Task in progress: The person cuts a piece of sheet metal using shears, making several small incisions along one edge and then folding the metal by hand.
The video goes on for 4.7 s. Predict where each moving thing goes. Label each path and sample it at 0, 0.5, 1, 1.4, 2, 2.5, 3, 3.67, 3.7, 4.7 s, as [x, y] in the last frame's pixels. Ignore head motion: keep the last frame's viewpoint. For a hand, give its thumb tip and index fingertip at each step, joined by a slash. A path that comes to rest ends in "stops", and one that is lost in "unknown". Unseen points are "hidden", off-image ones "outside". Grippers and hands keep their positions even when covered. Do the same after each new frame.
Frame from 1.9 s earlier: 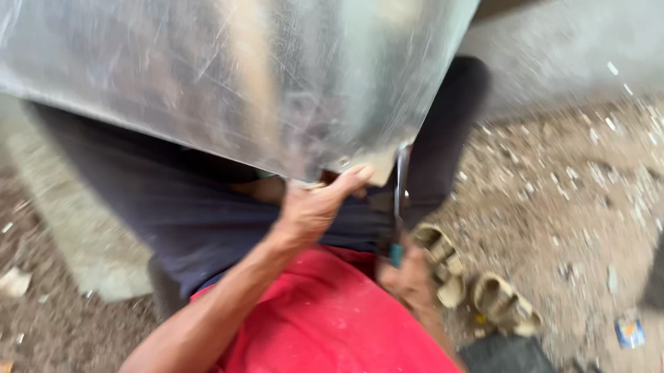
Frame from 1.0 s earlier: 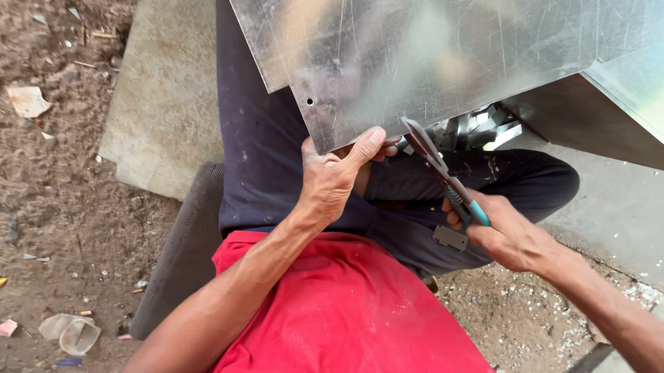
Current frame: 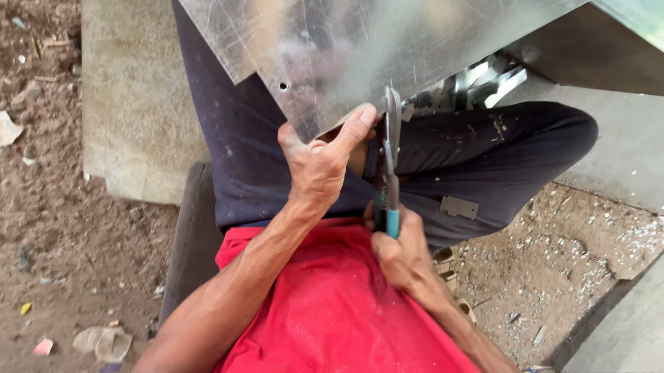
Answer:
notched metal sheet: [363, 50] [388, 46] [387, 43] [375, 56] [395, 59] [373, 30] outside outside outside outside
teal-handled metal shears: [389, 171] [422, 169] [428, 159] [397, 183] [385, 194] [393, 213] [406, 259] [418, 282] [419, 283] [416, 268]
left hand: [367, 120]/[364, 110] [352, 122]/[349, 112] [367, 121]/[365, 118] [382, 128]/[379, 122] [344, 149]/[342, 138] [383, 150]/[366, 139] [396, 150]/[385, 143] [397, 159]/[389, 154] [398, 163]/[392, 156] [414, 154]/[405, 153]
right hand: [382, 237]/[374, 224] [451, 220]/[435, 203] [448, 223]/[438, 210] [387, 250]/[382, 232] [401, 255]/[388, 231] [411, 258]/[407, 254] [420, 306]/[420, 288] [421, 250]/[420, 237] [420, 249]/[419, 236] [427, 239]/[420, 231]

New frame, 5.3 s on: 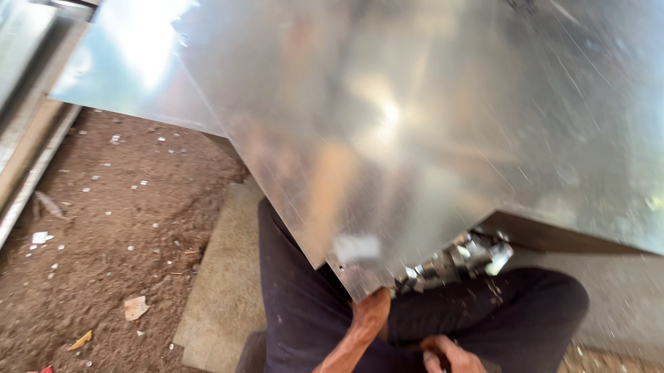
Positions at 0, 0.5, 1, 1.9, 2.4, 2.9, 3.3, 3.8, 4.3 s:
notched metal sheet: [384, 98] [405, 98] [472, 132] outside hidden hidden hidden hidden hidden
metal sheet with round dimple: [130, 67] [130, 67] [130, 67] [130, 67] [130, 67] [415, 71] [410, 93] [377, 143] [377, 166]
small flat notched metal gauge: [478, 342] [478, 342] [478, 342] [478, 342] [478, 342] [478, 342] [478, 342] [478, 342] [559, 367]
left hand: [393, 286]/[392, 278] [309, 243]/[314, 254] [323, 218]/[337, 230] [415, 47]/[413, 95] [435, 135]/[421, 148] [426, 259]/[425, 233] [412, 313]/[415, 303] [487, 330]/[521, 288] [472, 291]/[543, 284]
right hand: [426, 350]/[425, 341] [417, 351]/[416, 341] [483, 323]/[477, 303] outside/[620, 125] [550, 166]/[551, 159] [626, 256]/outside outside outside/[561, 371] outside

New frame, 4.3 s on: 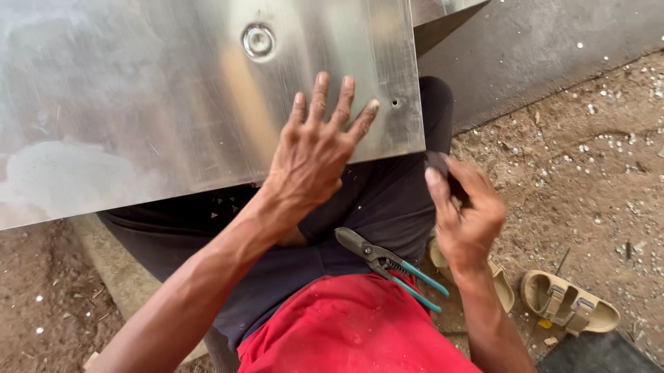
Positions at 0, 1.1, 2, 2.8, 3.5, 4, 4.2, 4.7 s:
metal sheet with round dimple: [202, 88] [209, 95] [217, 103] [234, 150] [227, 157] [230, 167] [211, 150] [261, 135]
teal-handled metal shears: [384, 262] [384, 262] [384, 262] [412, 238] [303, 254] [342, 229] [381, 200] [422, 207]
small flat notched metal gauge: [437, 166] [441, 165] [446, 197] [403, 170] stops
left hand: [324, 161]/[371, 108] [331, 171]/[378, 122] [348, 197]/[379, 150] [231, 268]/[224, 261] [247, 276]/[254, 259] [237, 270]/[246, 267] [290, 221]/[295, 216] [384, 157]/[390, 148]
right hand: [433, 183]/[439, 171] [435, 173]/[444, 156] [431, 208]/[444, 181] [437, 256]/[426, 250] [379, 269]/[364, 255] [405, 236]/[403, 235] [429, 240]/[413, 234] [423, 274]/[398, 240]

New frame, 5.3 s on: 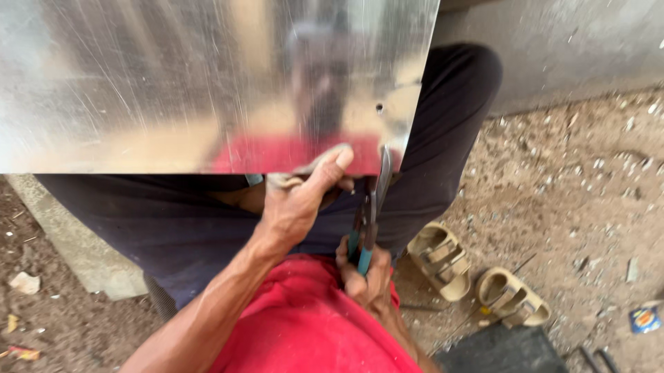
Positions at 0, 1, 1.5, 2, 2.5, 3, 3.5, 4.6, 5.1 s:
metal sheet with round dimple: [218, 83] [169, 66] [169, 41] [143, 41] [244, 21] [265, 31] [149, 100] [93, 112] [137, 104]
teal-handled metal shears: [370, 216] [342, 202] [401, 233] [436, 246] [422, 202] [429, 197] [340, 251] [122, 296] [270, 272]
narrow metal offcut strip: hidden hidden [420, 103] [409, 122] stops
left hand: [343, 163]/[348, 153] [325, 177]/[334, 172] [425, 127]/[402, 131] [315, 157]/[322, 151] [411, 145]/[413, 134] [431, 142]/[431, 130] [230, 203]/[236, 190] [179, 251]/[175, 222] [186, 243]/[182, 229]
right hand: [351, 265]/[345, 255] [330, 231]/[340, 226] [386, 277]/[382, 269] [401, 268]/[395, 258] [364, 252]/[356, 219] [366, 238]/[359, 229] [404, 280]/[398, 259] [299, 270]/[293, 258] [359, 270]/[359, 267]

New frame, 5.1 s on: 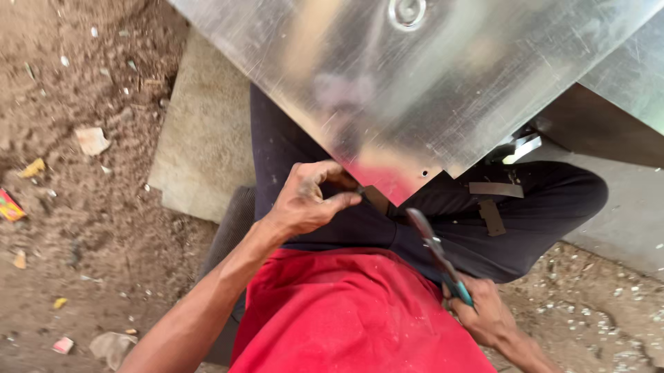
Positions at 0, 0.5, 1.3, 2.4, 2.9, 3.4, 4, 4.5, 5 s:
metal sheet with round dimple: [405, 73] [456, 73] [457, 81] [453, 78] [476, 83] [458, 72] [448, 69] [402, 60] [447, 56]
teal-handled metal shears: [440, 259] [498, 263] [508, 311] [490, 225] [521, 230] [535, 244] [488, 262] [471, 245] [532, 250]
left hand: [353, 198]/[350, 185] [504, 201]/[504, 190] [385, 109]/[386, 120] [465, 152]/[467, 148] [562, 191]/[556, 182] [585, 184]/[568, 178] [545, 187]/[543, 169] [542, 176]/[514, 187] [216, 78]/[238, 70]
right hand: [455, 296]/[451, 294] [476, 319]/[461, 291] [490, 337]/[485, 325] [517, 285]/[510, 279] [485, 269]/[475, 263] [530, 309]/[527, 306] [466, 304]/[455, 295] [456, 295]/[444, 284] [493, 295]/[480, 280]

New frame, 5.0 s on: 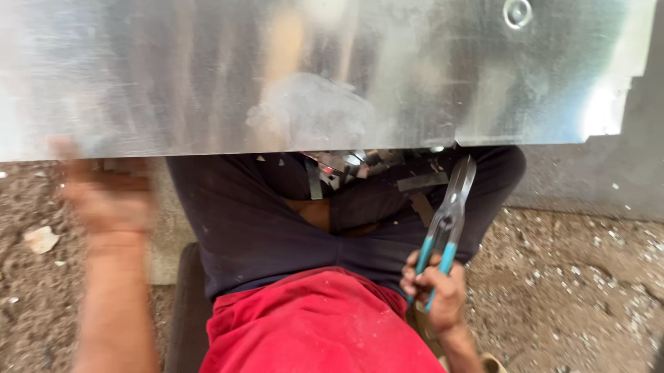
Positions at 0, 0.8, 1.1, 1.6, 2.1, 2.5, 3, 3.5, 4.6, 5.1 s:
metal sheet with round dimple: [311, 73] [211, 106] [208, 117] [215, 114] [225, 110] [229, 110] [226, 110] [279, 105] [313, 70] [311, 75]
teal-handled metal shears: [446, 226] [316, 222] [316, 202] [335, 181] [339, 181] [386, 171] [398, 291] stops
small flat notched metal gauge: [422, 208] [422, 208] [422, 208] [422, 208] [422, 208] [422, 208] [422, 208] [438, 214] hidden [464, 156]
left hand: [76, 150]/[105, 136] [258, 166]/[274, 162] [273, 174]/[290, 168] [277, 179]/[287, 169] [340, 151]/[340, 143] [340, 140]/[340, 136] [271, 241]/[259, 214] [252, 229]/[244, 239] [373, 195]/[369, 197] [369, 200]/[366, 212]
right hand: [423, 280]/[410, 269] [383, 272]/[366, 252] [397, 245]/[381, 228] [416, 215]/[417, 213] [344, 258]/[343, 251] [437, 234]/[438, 231] [425, 301]/[435, 285] [435, 223]/[443, 207] [439, 241]/[435, 224] [469, 168]/[475, 157]

